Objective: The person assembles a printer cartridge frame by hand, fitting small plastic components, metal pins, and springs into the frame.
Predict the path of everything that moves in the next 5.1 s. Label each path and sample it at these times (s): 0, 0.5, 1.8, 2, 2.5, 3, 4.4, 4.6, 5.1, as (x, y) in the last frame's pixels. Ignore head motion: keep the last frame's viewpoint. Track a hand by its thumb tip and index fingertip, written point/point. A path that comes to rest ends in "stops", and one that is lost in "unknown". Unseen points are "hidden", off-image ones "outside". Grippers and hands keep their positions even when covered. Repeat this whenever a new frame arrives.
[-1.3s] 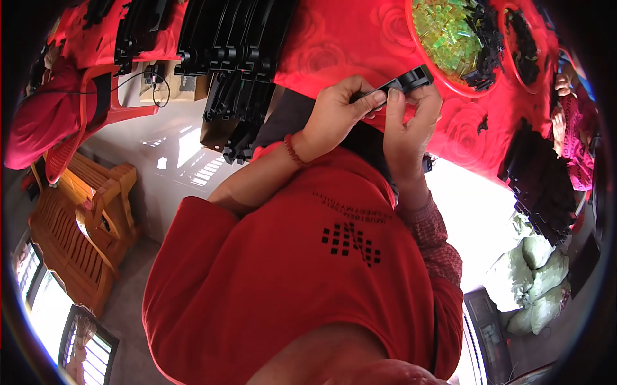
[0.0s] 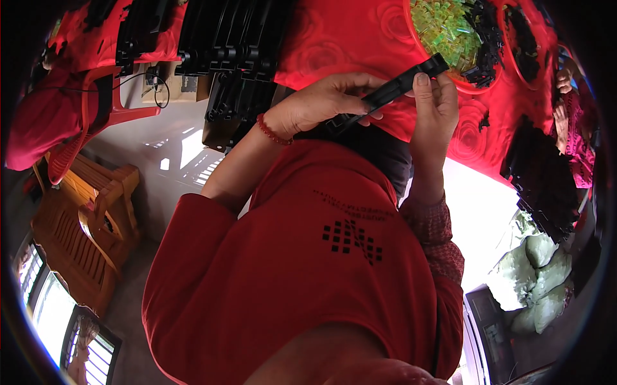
long black plastic cartridge frame: (384, 95) (383, 89) (385, 74) (387, 79) (384, 84) (387, 94) (366, 79) (380, 77) (373, 73)
left hand: (371, 109)/(389, 91) (371, 85)/(380, 71) (395, 73)/(397, 63) (397, 80)/(401, 76) (391, 87)/(394, 80) (394, 95)/(377, 75) (359, 97)/(370, 69) (367, 86)/(382, 66) (361, 82)/(370, 60)
right hand: (419, 74)/(423, 69) (430, 88)/(439, 73) (450, 59)/(446, 35) (445, 73)/(449, 48) (439, 80)/(442, 56) (425, 93)/(436, 69) (438, 69)/(434, 64) (446, 39)/(454, 40) (446, 34)/(456, 32)

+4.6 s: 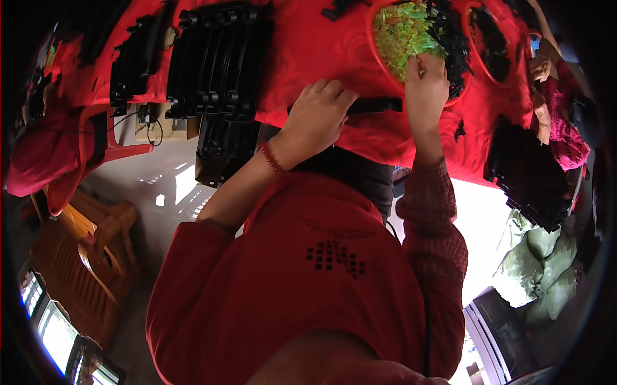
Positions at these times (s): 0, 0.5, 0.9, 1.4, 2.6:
small yellow-green plastic piece: hidden hidden (371, 104) (364, 105) (364, 85)
left hand: (342, 115)/(354, 95) (336, 112)/(342, 91) (331, 116)/(346, 106) (331, 117)/(344, 106) (330, 124)/(339, 106)
right hand: (413, 57)/(420, 57) (412, 53)/(422, 49) (372, 109)/(377, 100) (368, 110)/(370, 104) (373, 86)/(372, 79)

